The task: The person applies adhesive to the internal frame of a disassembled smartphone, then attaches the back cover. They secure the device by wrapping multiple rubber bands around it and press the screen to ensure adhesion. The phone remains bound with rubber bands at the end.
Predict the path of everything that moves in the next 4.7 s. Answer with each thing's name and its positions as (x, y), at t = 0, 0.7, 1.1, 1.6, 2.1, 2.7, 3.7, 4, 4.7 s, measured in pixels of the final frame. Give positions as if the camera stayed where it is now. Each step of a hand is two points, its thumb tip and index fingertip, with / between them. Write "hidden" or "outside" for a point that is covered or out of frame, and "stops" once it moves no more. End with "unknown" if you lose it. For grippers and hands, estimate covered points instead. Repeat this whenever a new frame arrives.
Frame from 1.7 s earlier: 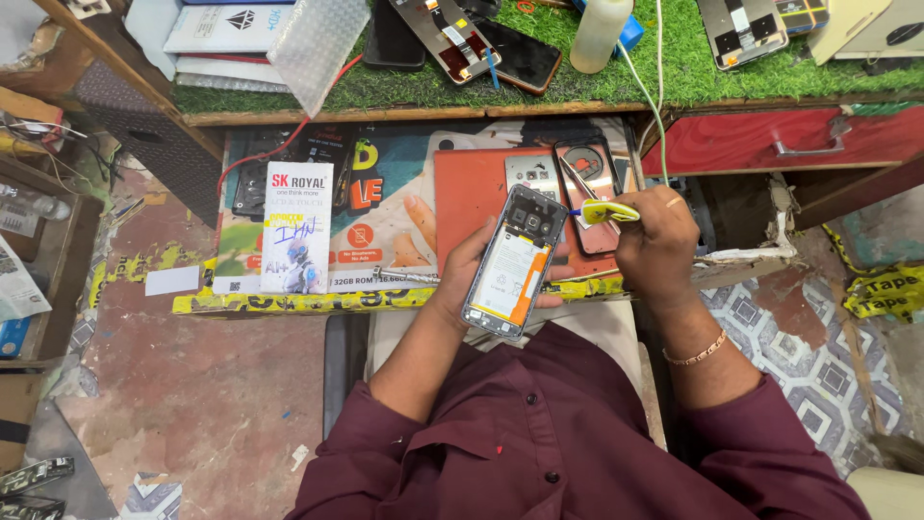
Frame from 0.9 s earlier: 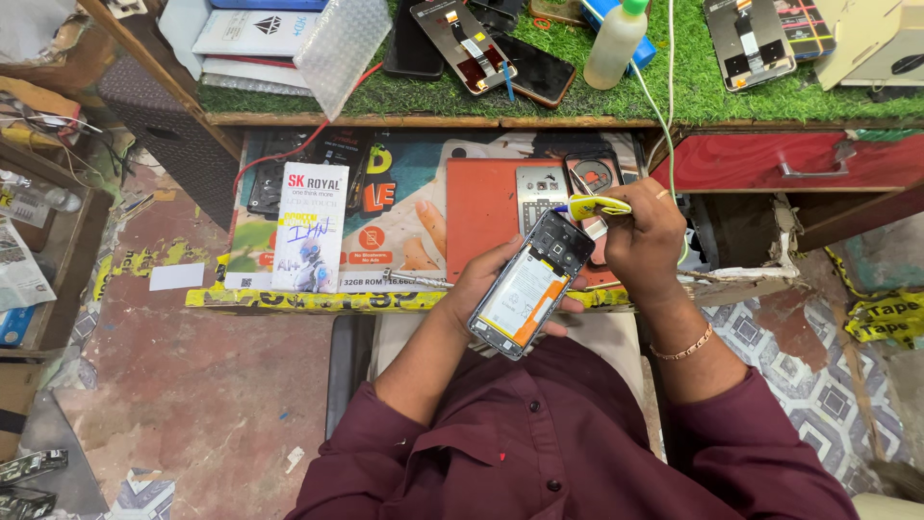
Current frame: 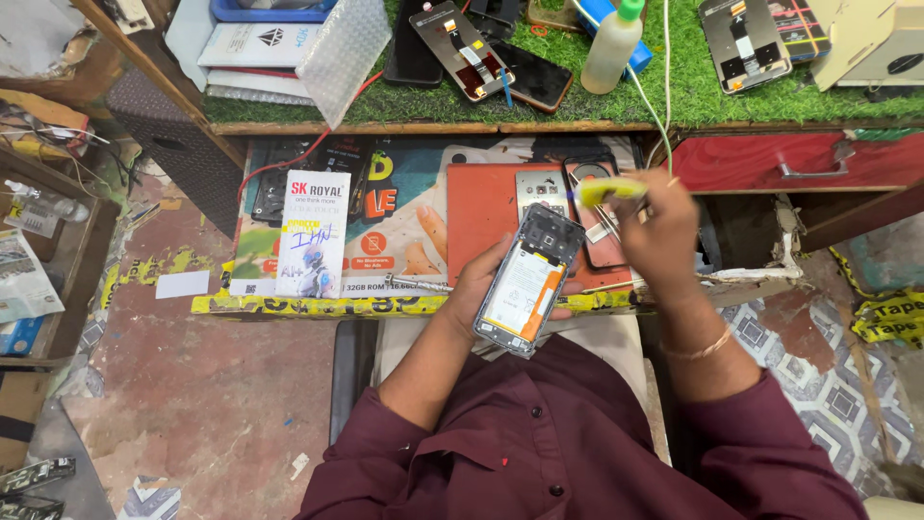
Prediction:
smartphone: (528, 280) (510, 252) (466, 227) (458, 226) (454, 226) (455, 222) (465, 223) (468, 220) (490, 262)
yellow glue tube: (606, 189) (696, 67) (704, 66) stops
phone back cover, blue outside and black inside: (541, 194) (541, 194) (541, 194) (520, 220) (511, 182) (553, 202) (751, 67) hidden (738, 186)
left hand: (506, 233)/(560, 239) (458, 216)/(504, 214) (413, 211)/(461, 189) (411, 216)/(451, 190) (410, 216)/(453, 191) (408, 212)/(452, 185) (421, 213)/(463, 187) (411, 209)/(477, 184) (425, 214)/(506, 196)
right hand: (614, 196)/(623, 183) (683, 80)/(691, 70) (540, 247)/(561, 215) (533, 228)/(555, 179) (554, 198)/(548, 171) (586, 228)/(579, 207) (641, 238)/(612, 174) (645, 197)/(576, 164) (774, 294)/(652, 214)

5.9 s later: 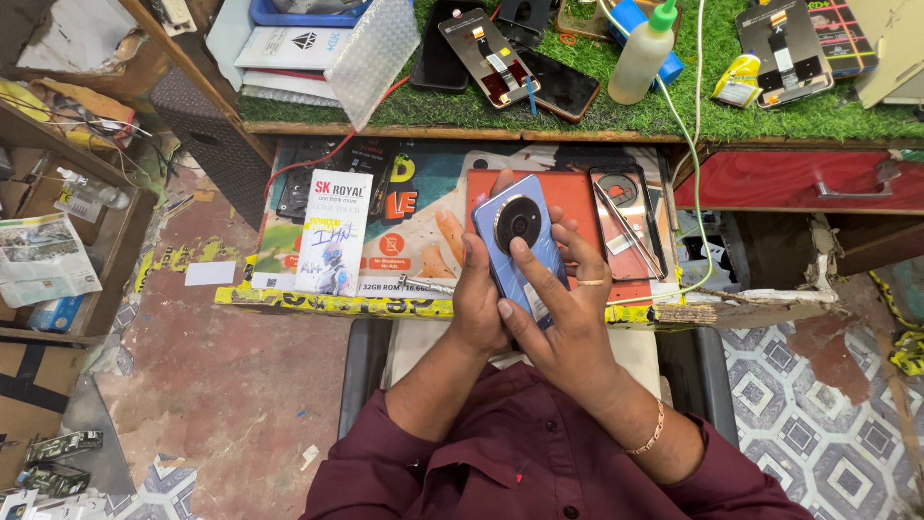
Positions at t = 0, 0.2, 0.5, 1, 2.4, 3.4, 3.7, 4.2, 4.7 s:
smartphone: (523, 253) (515, 248) (506, 249) (486, 240) (469, 247) (521, 341) (569, 407) (581, 426) (542, 387)
phone back cover, blue outside and black inside: (523, 253) (515, 248) (506, 249) (486, 240) (469, 247) (521, 341) (569, 407) (581, 426) (542, 387)
left hand: (458, 236)/(502, 176) (459, 237)/(502, 174) (473, 231)/(495, 174) (431, 212)/(459, 160) (414, 206)/(447, 162) (481, 289)/(520, 273) (543, 374)/(569, 353) (567, 385)/(601, 369) (508, 327)/(552, 318)
right hand: (504, 304)/(517, 249) (499, 304)/(510, 246) (488, 331)/(500, 248) (492, 332)/(484, 284) (553, 276)/(542, 269) (506, 98)/(494, 64) (486, 80)/(477, 73) (482, 87)/(484, 78) (561, 176)/(556, 173)

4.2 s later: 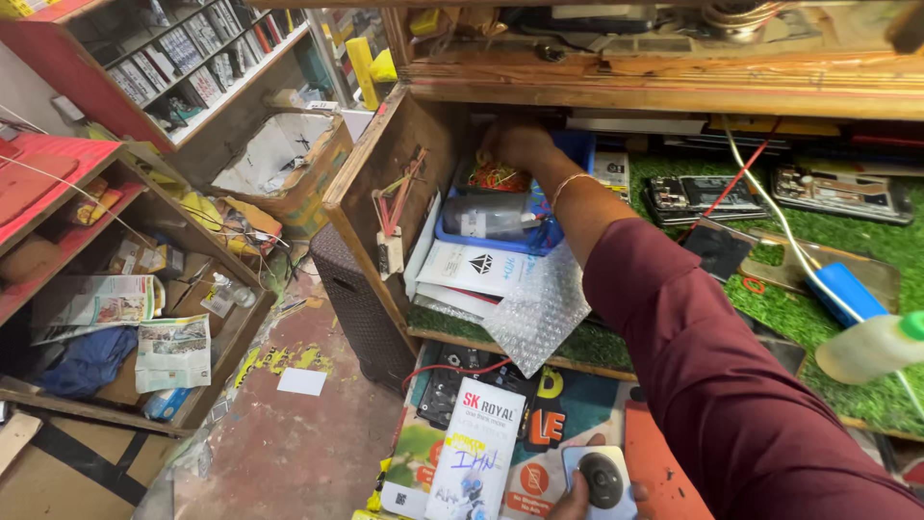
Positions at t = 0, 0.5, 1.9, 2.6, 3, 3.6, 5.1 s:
smartphone: (603, 494) (558, 455) (531, 365) (544, 374) (571, 365) (542, 335) (563, 341)
phone back cover, blue outside and black inside: (603, 494) (558, 455) (531, 365) (544, 374) (571, 365) (542, 335) (563, 341)
bunch of colored rubber bands: hidden (569, 263) (618, 344) stops
yellow rubber band: hidden hidden hidden hidden hidden (613, 406) (626, 389)
left hand: (586, 450)/(620, 431) (521, 393)/(565, 382) (517, 321)/(524, 313) (540, 331)/(525, 298) (581, 335)/(586, 325) (554, 308)/(550, 299) (569, 316)/(503, 259)
right hand: (486, 161)/(488, 153) (559, 251)/(554, 247) (606, 303)/(605, 297) (631, 318)/(626, 315) (630, 322)/(631, 312) (654, 424)/(647, 427) (613, 441)/(613, 332)

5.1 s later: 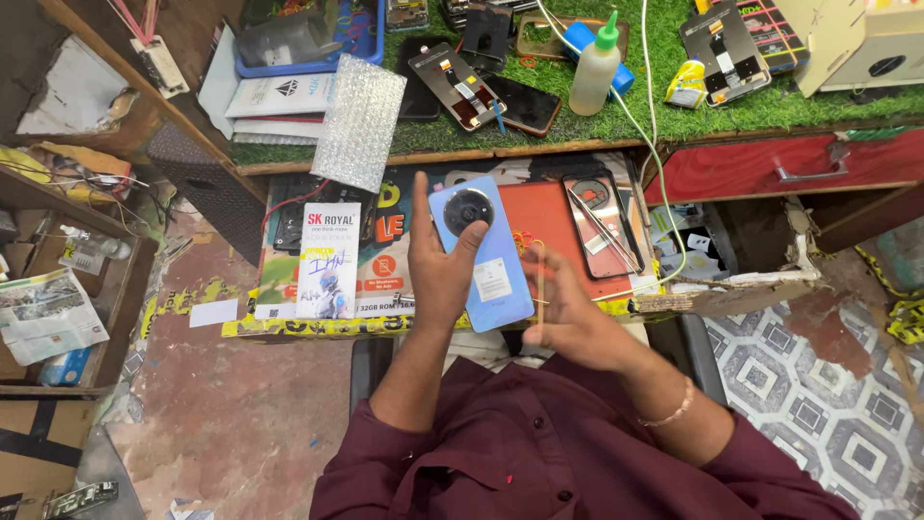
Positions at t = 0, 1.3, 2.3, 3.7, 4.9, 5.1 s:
smartphone: (482, 253) (521, 286) (466, 239) (452, 267) (483, 275) (458, 275)
phone back cover, blue outside and black inside: (482, 253) (521, 286) (466, 239) (452, 267) (483, 275) (458, 275)
yellow rubber band: (541, 293) (533, 286) (477, 234) (437, 264) (465, 273) (442, 275)
yellow rubber band: hidden hidden hidden hidden (541, 266) (577, 240)
left hand: (485, 227)/(424, 180) (536, 260)/(495, 194) (452, 206)/(397, 186) (406, 231)/(475, 233) (428, 236)/(509, 246) (411, 233)/(499, 240)
right hand: (526, 336)/(533, 247) (555, 245)/(563, 228) (528, 291)/(524, 250) (517, 278)/(517, 266) (565, 246)/(554, 259) (654, 198)/(642, 211)

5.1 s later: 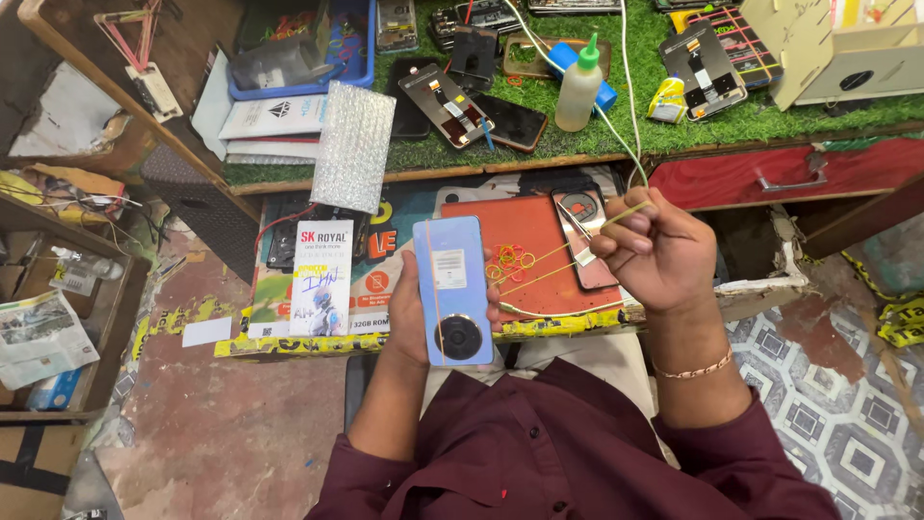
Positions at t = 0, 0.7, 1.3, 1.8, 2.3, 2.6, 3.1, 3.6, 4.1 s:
smartphone: (452, 290) (491, 347) (467, 324) (484, 353) (452, 328) (427, 293) (478, 279) (475, 294) (503, 320)
phone back cover, blue outside and black inside: (452, 290) (491, 347) (467, 324) (484, 353) (452, 328) (427, 293) (478, 279) (475, 294) (503, 320)
yellow rubber band: (436, 290) (479, 350) (449, 327) (456, 371) (435, 330) (412, 299) (468, 283) (458, 296) (489, 322)
yellow rubber band: (566, 253) (514, 321) (540, 268) (499, 275) (459, 282) (411, 242) (469, 231) (470, 240) (522, 275)
yellow rubber band: hidden hidden hidden hidden hidden hidden (510, 256) (522, 277) (542, 286)
left hand: (405, 250)/(490, 255) (486, 302)/(529, 326) (405, 289)/(503, 284) (487, 322)/(507, 356) (419, 278)/(486, 290) (383, 258)/(443, 245) (439, 245)/(494, 248) (433, 248)/(503, 252) (483, 276)/(530, 305)
right hand: (638, 211)/(628, 224) (529, 363)/(482, 291) (643, 236)/(601, 223) (517, 359)/(492, 322) (521, 239)/(514, 235) (505, 254)/(506, 248) (509, 258)/(512, 260) (536, 272)/(508, 257) (537, 315)/(517, 233)

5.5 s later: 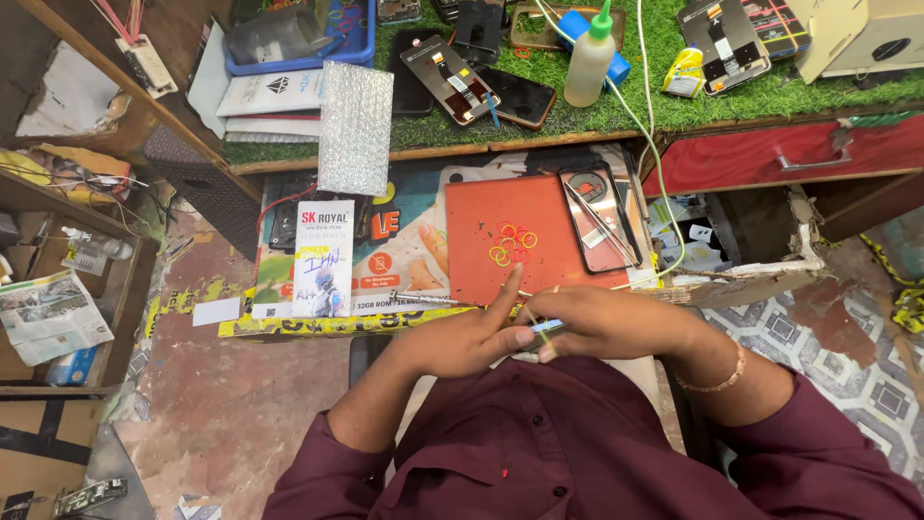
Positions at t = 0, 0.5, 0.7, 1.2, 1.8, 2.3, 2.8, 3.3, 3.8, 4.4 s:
smartphone: (531, 335) (481, 307) (426, 269) (459, 259) (446, 281) (474, 277) (509, 295) (494, 265) (541, 343) (507, 308)
phone back cover, blue outside and black inside: (531, 335) (481, 307) (426, 269) (459, 259) (446, 281) (474, 277) (509, 295) (494, 265) (541, 343) (507, 308)
yellow rubber band: hidden (464, 310) (410, 274) (446, 262) (426, 282) (457, 279) (492, 295) (475, 267) (480, 287) (487, 311)
yellow rubber band: hidden (496, 265) (407, 214) (449, 208) (441, 221) (473, 215) (523, 243) (490, 212) (503, 236) (519, 265)
yellow rubber band: (534, 321) (493, 278) (412, 230) (452, 221) (441, 237) (474, 232) (519, 259) (492, 230) (502, 253) (514, 282)
yellow rubber band: hidden hidden hidden (506, 254) (573, 247) (546, 269) (553, 265) (584, 248) (551, 271) (510, 300)
left hand: (522, 331)/(510, 267) (452, 283)/(515, 290) (387, 248)/(450, 230) (416, 241)/(479, 236) (401, 250)/(475, 246) (419, 253)/(505, 269) (466, 270)/(532, 294) (434, 260)/(525, 251) (510, 351)/(498, 267) (460, 295)/(538, 300)
right hand: (547, 357)/(530, 326) (544, 228)/(528, 241) (507, 249)/(501, 238) (506, 249)/(508, 241) (679, 204)/(675, 215) (561, 348)/(520, 229) (545, 308)/(521, 221) (699, 223)/(655, 205) (579, 381)/(523, 329) (557, 283)/(531, 258)

